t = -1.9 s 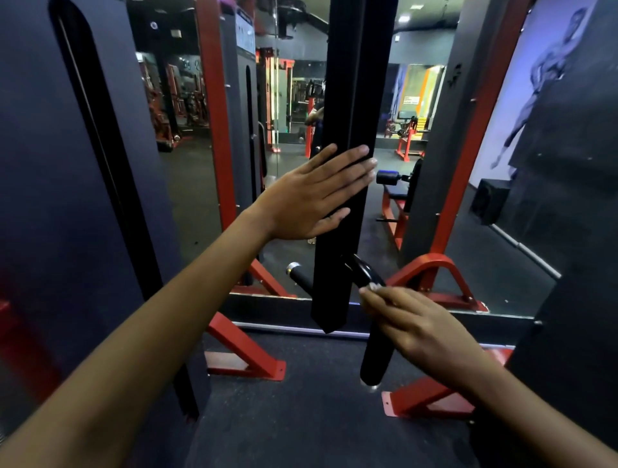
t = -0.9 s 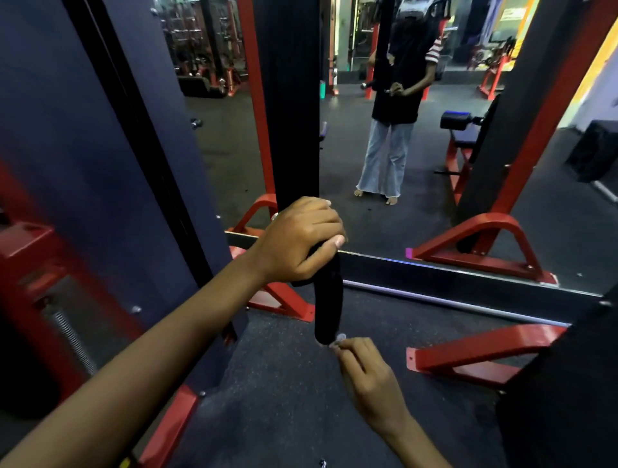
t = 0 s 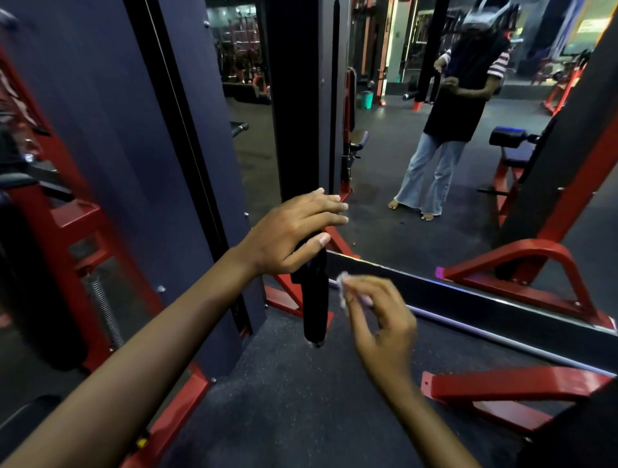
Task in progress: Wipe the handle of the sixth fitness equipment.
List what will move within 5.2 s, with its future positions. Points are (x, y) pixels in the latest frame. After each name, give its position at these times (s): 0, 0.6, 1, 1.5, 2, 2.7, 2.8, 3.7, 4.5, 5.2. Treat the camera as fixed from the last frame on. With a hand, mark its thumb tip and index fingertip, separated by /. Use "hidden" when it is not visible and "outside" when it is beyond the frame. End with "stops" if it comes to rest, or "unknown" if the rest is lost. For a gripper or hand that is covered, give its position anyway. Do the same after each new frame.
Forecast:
white wet wipe: (344, 290) (334, 325) (330, 313) (323, 272) (314, 326) (314, 303) (314, 321) (336, 263) (348, 298) (342, 200)
left hand: (328, 229)/(343, 217) (325, 229)/(341, 220) (325, 228)/(339, 219) (323, 221)/(338, 215) (319, 220)/(324, 220) (320, 219)/(323, 222) (321, 220)/(323, 223) (318, 222)/(340, 215) (352, 227)/(351, 219) (371, 219)/(345, 212)
right hand: (350, 297)/(343, 284) (339, 325)/(329, 317) (334, 322)/(322, 304) (328, 294)/(322, 271) (304, 342)/(311, 332) (308, 320)/(312, 310) (309, 336)/(312, 325) (316, 271)/(313, 264) (365, 293)/(344, 292) (345, 201)/(341, 199)

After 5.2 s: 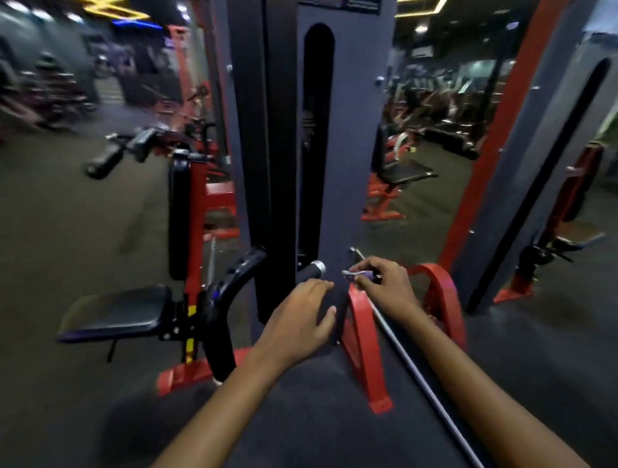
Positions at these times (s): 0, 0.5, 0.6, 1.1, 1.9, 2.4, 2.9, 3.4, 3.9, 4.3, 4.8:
white wet wipe: (353, 275) (311, 276) (301, 286) (315, 267) (300, 259) (294, 271) (286, 269) (300, 285) (296, 291) (321, 279) (295, 298)
left hand: (335, 307)/(331, 286) (305, 285)/(295, 241) (297, 276)/(286, 228) (292, 276)/(285, 228) (289, 276)/(283, 228) (289, 276)/(282, 232) (290, 276)/(281, 233) (285, 277)/(279, 231) stops
right hand: (358, 278)/(351, 273) (315, 282)/(303, 269) (307, 288)/(292, 275) (322, 280)/(314, 272) (313, 260)/(299, 258) (311, 269)/(295, 273) (295, 270)/(284, 273) (311, 290)/(300, 292) (300, 295)/(296, 289) (324, 280)/(321, 277) (291, 306)/(298, 294)

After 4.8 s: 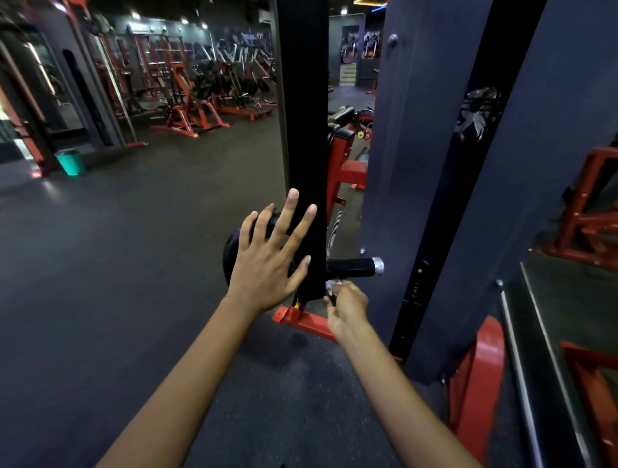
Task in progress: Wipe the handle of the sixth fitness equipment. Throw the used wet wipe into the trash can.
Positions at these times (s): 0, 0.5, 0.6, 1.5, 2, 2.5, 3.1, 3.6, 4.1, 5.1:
white wet wipe: (332, 288) (397, 278) (382, 260) (386, 266) (385, 277) (296, 272) (97, 282) (33, 260) (45, 206) (45, 136)
left hand: (308, 256)/(306, 206) (307, 255)/(306, 206) (308, 254)/(306, 206) (308, 255)/(306, 207) (307, 256)/(308, 209) (230, 257)/(226, 222) (24, 315)/(11, 296) outside outside (20, 141)/(16, 139)
right hand: (328, 294)/(333, 284) (395, 275)/(393, 269) (387, 275)/(381, 262) (396, 268)/(385, 256) (392, 274)/(383, 266) (303, 268)/(287, 266) (92, 276)/(91, 281) (36, 251)/(31, 256) (45, 196)/(43, 199) (47, 132)/(45, 134)

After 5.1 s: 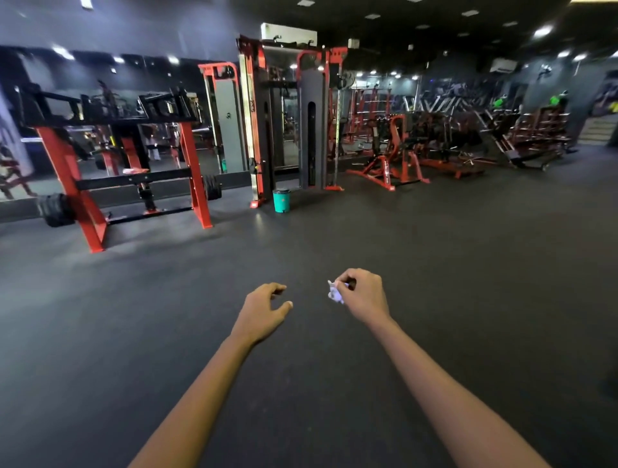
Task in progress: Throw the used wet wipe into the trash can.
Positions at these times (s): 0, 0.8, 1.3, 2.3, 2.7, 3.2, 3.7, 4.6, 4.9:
white wet wipe: (335, 292) (325, 202) (317, 177) (303, 158) (298, 156) (292, 155) (288, 155) (284, 182) (284, 186)
left hand: (290, 298)/(284, 284) (306, 203)/(302, 199) (301, 178)/(299, 176) (290, 160)/(289, 159) (286, 159)/(285, 159) (284, 157)/(283, 156) (280, 157)/(279, 157) (281, 187)/(280, 185) (282, 192)/(281, 186)
right hand: (341, 282)/(336, 287) (329, 197)/(328, 199) (318, 174)/(318, 175) (304, 157)/(304, 157) (298, 155)/(298, 156) (292, 153)/(292, 153) (289, 154)/(288, 154) (284, 182)/(284, 182) (285, 186)/(284, 186)

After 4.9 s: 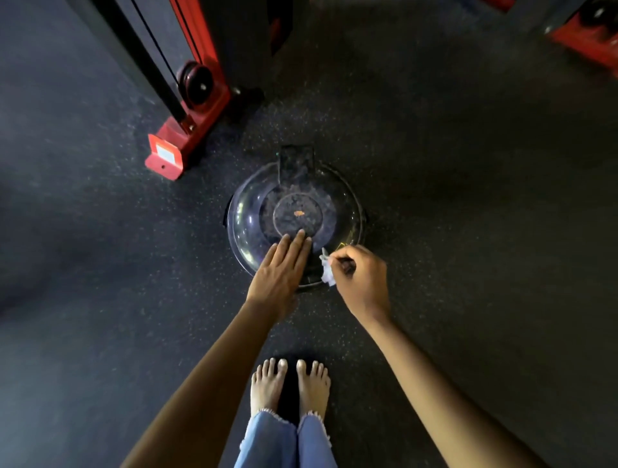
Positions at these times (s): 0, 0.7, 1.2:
white wet wipe: (327, 268) (359, 286) (321, 236)
dark round trash can lid: (295, 220) (298, 214) (300, 147)
left hand: (298, 286)/(304, 233) (299, 294)/(319, 227) (289, 174)/(294, 145)
right hand: (335, 260)/(331, 261) (349, 280)/(354, 282) (331, 229)/(326, 228)

